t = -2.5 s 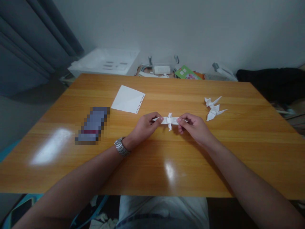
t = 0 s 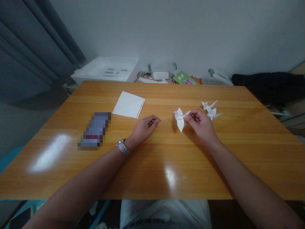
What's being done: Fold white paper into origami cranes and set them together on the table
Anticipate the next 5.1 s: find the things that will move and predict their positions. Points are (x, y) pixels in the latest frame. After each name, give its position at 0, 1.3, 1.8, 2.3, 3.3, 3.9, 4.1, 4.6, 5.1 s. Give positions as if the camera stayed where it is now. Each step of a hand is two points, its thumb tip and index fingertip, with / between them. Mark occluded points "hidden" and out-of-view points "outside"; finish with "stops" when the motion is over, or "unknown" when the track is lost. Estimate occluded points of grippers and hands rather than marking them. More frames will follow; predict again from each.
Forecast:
white origami crane: (180, 118) (192, 113) stops
white perforated paper sheet: (129, 105) (129, 105) (129, 105) (129, 105) (139, 107) (162, 123) (165, 126) (165, 130) (165, 130)
left hand: (160, 121)/(160, 123) (160, 121)/(160, 124) (160, 121)/(160, 125) (160, 124)/(160, 125) (146, 117)/(144, 109) (160, 135)/(166, 129) (162, 139)/(169, 133) (164, 136)/(169, 133) (166, 133)/(163, 118)
right hand: (185, 116)/(187, 116) (199, 109)/(202, 110) (179, 123)/(182, 125) (171, 129)/(175, 132) (172, 128)/(175, 132) (175, 125)/(177, 129) (175, 124)/(172, 121) (169, 131)/(165, 119) (168, 131)/(165, 120)

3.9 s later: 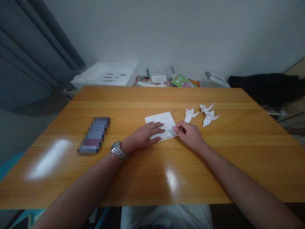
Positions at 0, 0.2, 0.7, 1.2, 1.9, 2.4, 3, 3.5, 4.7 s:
white perforated paper sheet: (161, 127) (164, 129) (164, 133) stops
left hand: (160, 139)/(166, 132) (162, 143)/(168, 136) (164, 139)/(169, 136) (166, 137)/(163, 121) (165, 152)/(166, 127) (165, 151)/(166, 128) (163, 147)/(166, 130) (161, 137)/(161, 136) (163, 132)/(160, 123)
right hand: (174, 128)/(176, 132) (174, 128)/(171, 124) (168, 134)/(164, 123) (168, 134)/(165, 123) (168, 135)/(168, 122) (169, 134)/(166, 122) (171, 149)/(166, 135) (173, 143)/(170, 138) (173, 132)/(172, 125)

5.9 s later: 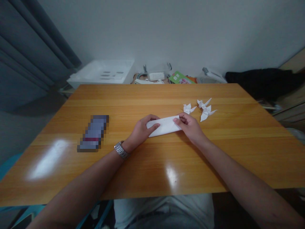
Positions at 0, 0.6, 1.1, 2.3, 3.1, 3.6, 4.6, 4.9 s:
white perforated paper sheet: (164, 126) (165, 139) (165, 139) (165, 134) (165, 134) (164, 136) (165, 134) (166, 131)
left hand: (159, 124)/(158, 120) (165, 130)/(166, 126) (166, 129)/(167, 126) (164, 127)/(166, 125) (164, 127)/(167, 124) (164, 129)/(166, 128) (162, 126)/(162, 123) (161, 124)/(160, 121)
right hand: (174, 119)/(176, 121) (170, 124)/(171, 127) (171, 122)/(172, 127) (173, 121)/(174, 126) (172, 121)/(174, 126) (169, 127)/(172, 130) (170, 128)/(171, 132) (172, 125)/(172, 129)

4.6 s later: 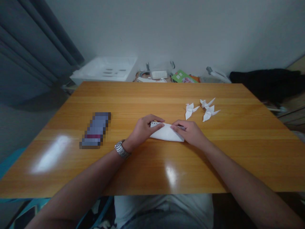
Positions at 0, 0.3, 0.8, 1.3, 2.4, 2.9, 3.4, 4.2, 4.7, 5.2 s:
left hand: (164, 125)/(163, 122) (162, 122)/(162, 120) (161, 121)/(162, 119) (163, 127)/(165, 127) (163, 119)/(163, 121) (160, 115)/(163, 119) (163, 119)/(164, 121) (162, 119)/(162, 121) (163, 119)/(162, 121) (158, 114)/(159, 117)

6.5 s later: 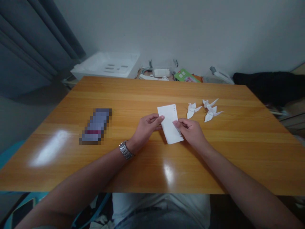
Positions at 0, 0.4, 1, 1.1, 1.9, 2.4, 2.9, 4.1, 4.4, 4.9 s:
white perforated paper sheet: (170, 124) (171, 123) (173, 122) (173, 121) (174, 118) (176, 116) (177, 115) (171, 119) (170, 120) (168, 127)
left hand: (164, 118)/(165, 119) (165, 117)/(164, 121) (168, 122)/(166, 125) (168, 122)/(165, 126) (172, 126)/(169, 130) (172, 128)/(169, 131) (172, 130)/(169, 135) (165, 123)/(166, 121) (163, 115)/(160, 116) (158, 115)/(158, 113)
right hand: (174, 122)/(172, 127) (174, 122)/(175, 128) (176, 120)/(177, 127) (176, 120)/(177, 127) (179, 118)/(178, 125) (181, 115)/(180, 123) (182, 115)/(182, 123) (185, 112)/(181, 122) (177, 120)/(178, 113) (173, 124)/(172, 126)

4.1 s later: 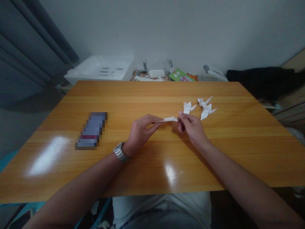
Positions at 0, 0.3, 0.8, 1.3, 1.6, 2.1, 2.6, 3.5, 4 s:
white perforated paper sheet: (167, 120) (166, 120) (164, 128) (165, 129) (162, 119) stops
left hand: (161, 124)/(162, 122) (158, 116)/(156, 117) (154, 116)/(154, 114) (162, 141)/(166, 136) (159, 136)/(163, 126) (160, 134)/(162, 122) (155, 138)/(156, 125) (161, 137)/(160, 125) (161, 138)/(161, 125)
right hand: (180, 112)/(177, 122) (173, 121)/(173, 114) (169, 125)/(169, 126) (171, 123)/(168, 123) (170, 122)/(167, 115) (164, 135)/(160, 122) (163, 137)/(161, 122) (165, 135)/(161, 122) (179, 133)/(176, 121)

